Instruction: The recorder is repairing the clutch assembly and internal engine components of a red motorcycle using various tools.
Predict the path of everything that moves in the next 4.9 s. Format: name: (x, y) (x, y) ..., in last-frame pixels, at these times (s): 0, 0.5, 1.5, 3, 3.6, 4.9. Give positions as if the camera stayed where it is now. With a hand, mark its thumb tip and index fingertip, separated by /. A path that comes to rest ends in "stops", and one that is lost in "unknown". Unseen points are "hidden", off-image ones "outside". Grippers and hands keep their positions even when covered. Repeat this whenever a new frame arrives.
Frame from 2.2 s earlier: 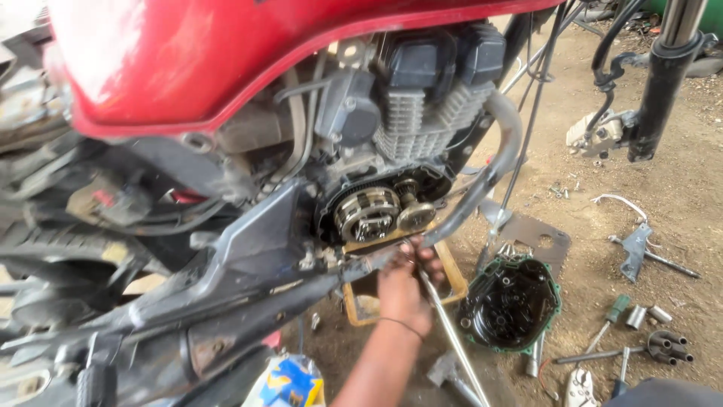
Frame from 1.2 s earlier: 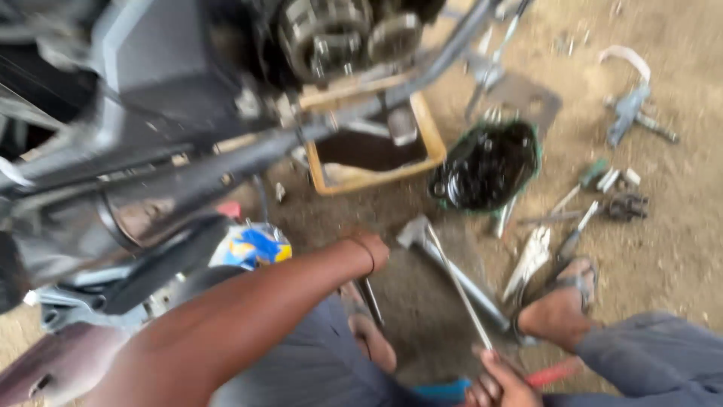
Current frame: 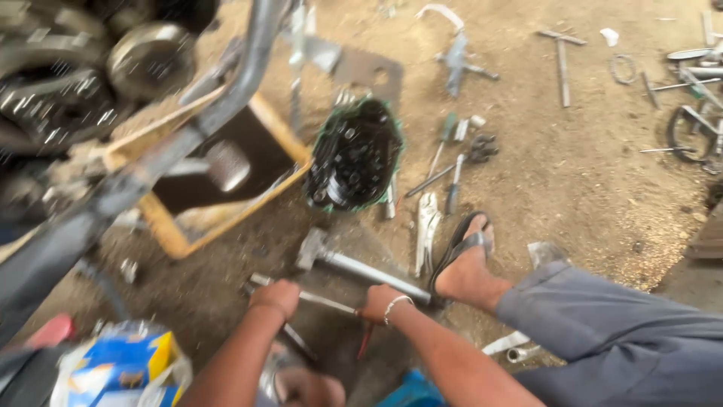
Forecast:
T-handle socket wrench with red grip: (322, 302) outside stops
hammer with steel pipe handle: (361, 269) (355, 288) (405, 222) (417, 218) hidden (403, 287)
left hand: (285, 299)/(290, 300) (310, 365)/(303, 358) (304, 158)/(279, 149) unknown
right hand: (354, 315)/(379, 320) (349, 318)/(354, 308) (356, 257)/(353, 244) (384, 360)/(378, 357) unknown

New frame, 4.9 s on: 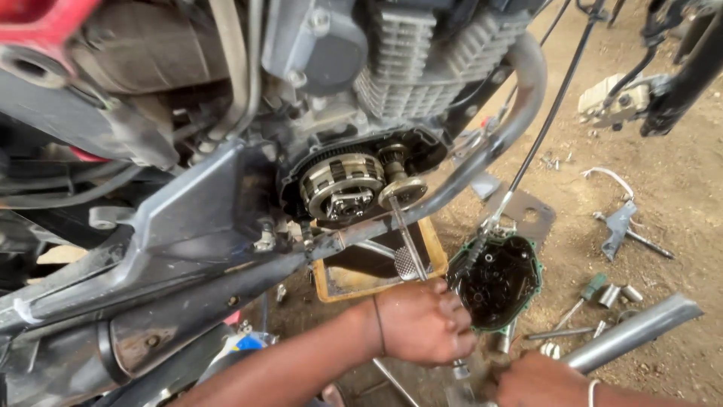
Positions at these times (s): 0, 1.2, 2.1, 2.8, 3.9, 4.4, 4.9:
hammer with steel pipe handle: (582, 362) (605, 364) (622, 378) (622, 383) (598, 400) (585, 384) (611, 365)
long steel driver rod with socket end: (427, 283) (434, 276) (447, 268) (437, 272) (441, 271) (428, 271) (434, 273)
left hand: (451, 346)/(435, 335) (465, 338)/(457, 322) (479, 334)/(472, 315) (475, 339)/(471, 318) (479, 328)/(477, 315) (466, 327)/(463, 313) (470, 334)/(463, 315)
right hand: (508, 402)/(511, 397) (526, 402)/(522, 391) outside/(531, 402) outside/(563, 394) outside outside/(533, 391) outside/(563, 389)

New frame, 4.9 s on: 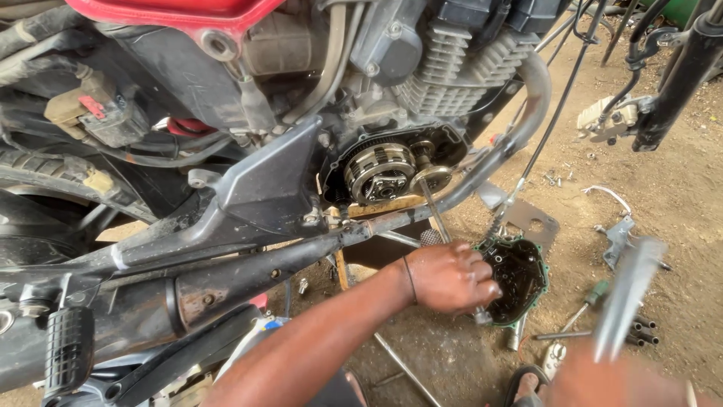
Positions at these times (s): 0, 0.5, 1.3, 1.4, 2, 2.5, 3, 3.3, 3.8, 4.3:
hammer with steel pipe handle: (610, 339) (588, 355) (587, 344) (584, 347) (585, 352) (608, 330) (589, 353) (587, 345) (579, 339) (578, 325)
long steel driver rod with socket end: (452, 251) (471, 273) (457, 246) (455, 246) (455, 244) (456, 248) (459, 246) (456, 243) (448, 242) (448, 242)
left hand: (486, 300)/(478, 287) (502, 319)/(500, 305) (497, 294)/(489, 284) (493, 293)/(490, 283) (490, 289)/(483, 279) (483, 294)/(490, 291) (495, 294)/(492, 284) (492, 290)/(489, 282) (486, 285)/(484, 277) (487, 281)/(481, 270)
right hand: (575, 386)/(569, 365) (549, 391)/(546, 380) (547, 362)/(543, 340) (549, 366)/(545, 342) (554, 374)/(549, 367) (563, 347)/(564, 333) (551, 380)/(547, 358) (555, 369)/(540, 345) (551, 364)/(537, 338) (553, 337)/(542, 319)

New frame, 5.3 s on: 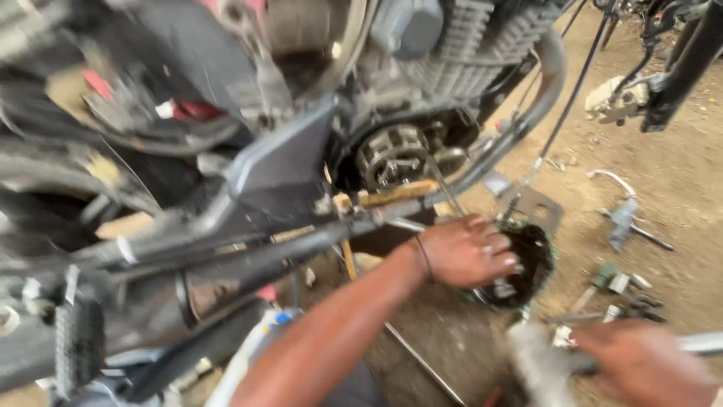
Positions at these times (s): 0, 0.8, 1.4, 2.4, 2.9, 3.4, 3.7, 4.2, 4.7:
hammer with steel pipe handle: (616, 356) (592, 358) (585, 356) (632, 334) (612, 358) (604, 337) (578, 380) (580, 360) (622, 329)
long steel driver rod with socket end: (465, 226) (473, 232) (475, 232) (482, 230) (480, 229) (468, 226) (472, 233) stops
left hand: (509, 270)/(504, 257) (512, 280)/(505, 269) (514, 282)/(507, 268) (525, 278)/(517, 263) (522, 275)/(514, 263) (512, 275)/(502, 262) stops
right hand: (595, 370)/(575, 343) (557, 385)/(549, 378) (555, 383)/(547, 373) (595, 345)/(579, 333) (559, 401)/(560, 392) (577, 362)/(560, 344) (552, 405)/(548, 401) outside (571, 351)/(560, 336)

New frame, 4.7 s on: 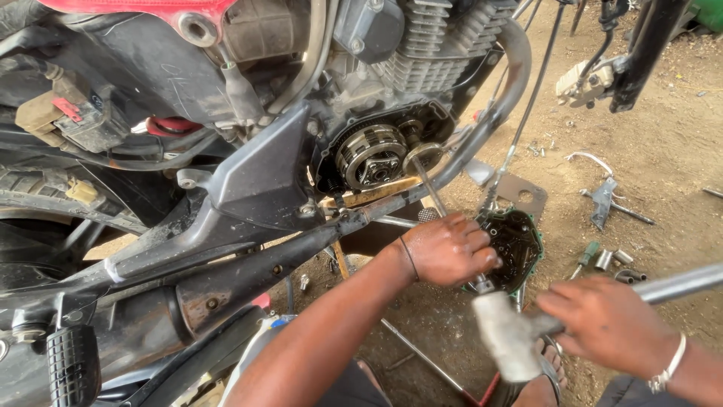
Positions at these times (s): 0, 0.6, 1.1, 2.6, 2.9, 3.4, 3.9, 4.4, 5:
hammer with steel pipe handle: (599, 310) (569, 288) (577, 337) (597, 341) (584, 362) (591, 345) (546, 272) (463, 313) (463, 313)
long steel driver rod with socket end: (448, 224) (457, 236) (468, 234) (465, 231) (471, 238) (483, 252) (435, 325) (398, 323) (405, 332)
short steel screwdriver bit: hidden hidden hidden hidden hidden hidden hidden (420, 321) (480, 264)
left hand: (489, 267)/(481, 255) (493, 267)/(492, 254) (499, 279)/(497, 265) (502, 277)/(494, 263) (508, 284)/(499, 269) (514, 303)/(510, 289) (449, 336)/(446, 333) (412, 328)/(407, 319) (441, 302)/(433, 306)
right hand: (553, 335)/(541, 320) (550, 306)/(557, 303) (542, 354)/(528, 339) (578, 341)/(558, 323) (566, 374)/(567, 376) (575, 350)/(555, 326) (511, 298)/(503, 288) (445, 350)/(435, 345) (490, 287)/(479, 274)

